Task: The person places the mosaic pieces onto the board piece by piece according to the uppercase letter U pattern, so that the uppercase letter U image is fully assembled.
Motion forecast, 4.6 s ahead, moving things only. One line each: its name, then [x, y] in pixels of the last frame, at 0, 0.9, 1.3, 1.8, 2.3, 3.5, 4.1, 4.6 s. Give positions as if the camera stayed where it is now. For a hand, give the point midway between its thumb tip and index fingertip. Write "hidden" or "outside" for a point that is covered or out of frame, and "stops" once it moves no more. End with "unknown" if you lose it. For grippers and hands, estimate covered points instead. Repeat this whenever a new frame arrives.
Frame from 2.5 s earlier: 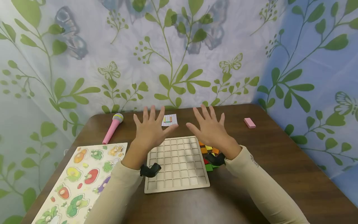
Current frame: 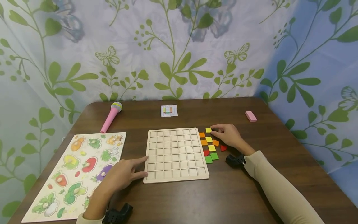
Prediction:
yellow square mosaic tile: [209, 130] [209, 130] [209, 129] [199, 129] [178, 127] [160, 137] stops
right hand: [213, 131] [214, 132] [214, 131] [204, 130] [183, 128] [164, 137] stops

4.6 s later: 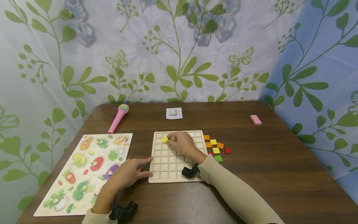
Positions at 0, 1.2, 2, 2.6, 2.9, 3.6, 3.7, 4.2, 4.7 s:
right hand: [168, 140] [170, 138] [189, 132] [215, 136] [222, 139] [218, 141] stops

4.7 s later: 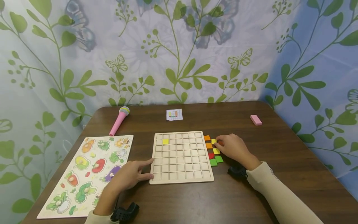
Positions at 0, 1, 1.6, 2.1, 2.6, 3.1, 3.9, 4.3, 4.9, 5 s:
yellow square mosaic tile: [214, 141] [214, 140] [210, 141] [202, 144] [197, 143] [191, 140] [166, 138] [165, 144] stops
right hand: [218, 144] [217, 144] [214, 144] [206, 146] [201, 145] [195, 142] [170, 140] [169, 147] stops

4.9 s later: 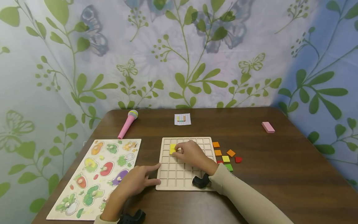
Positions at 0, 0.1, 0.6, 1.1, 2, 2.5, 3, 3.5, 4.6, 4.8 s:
right hand: [176, 154] [176, 154] [176, 154] [176, 154] [177, 154] [178, 150] [218, 150] [235, 161] [231, 161] [231, 161]

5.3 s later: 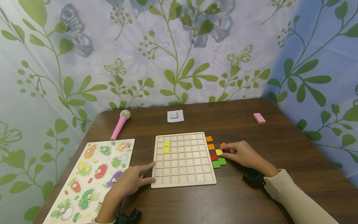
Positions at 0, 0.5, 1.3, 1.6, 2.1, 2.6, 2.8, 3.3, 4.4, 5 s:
yellow square mosaic tile: [219, 152] [219, 151] [216, 147] [211, 146] [202, 146] [194, 149] [191, 151] [186, 153] [167, 157] [166, 156]
right hand: [224, 154] [224, 153] [221, 150] [216, 148] [206, 148] [197, 151] [195, 152] [190, 153] [170, 159] [170, 158]

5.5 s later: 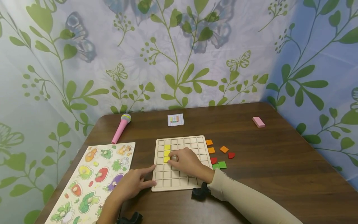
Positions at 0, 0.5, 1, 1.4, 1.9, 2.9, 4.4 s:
right hand: [170, 161] [171, 161] [171, 160] [180, 159] [199, 155] [221, 153] [220, 157]

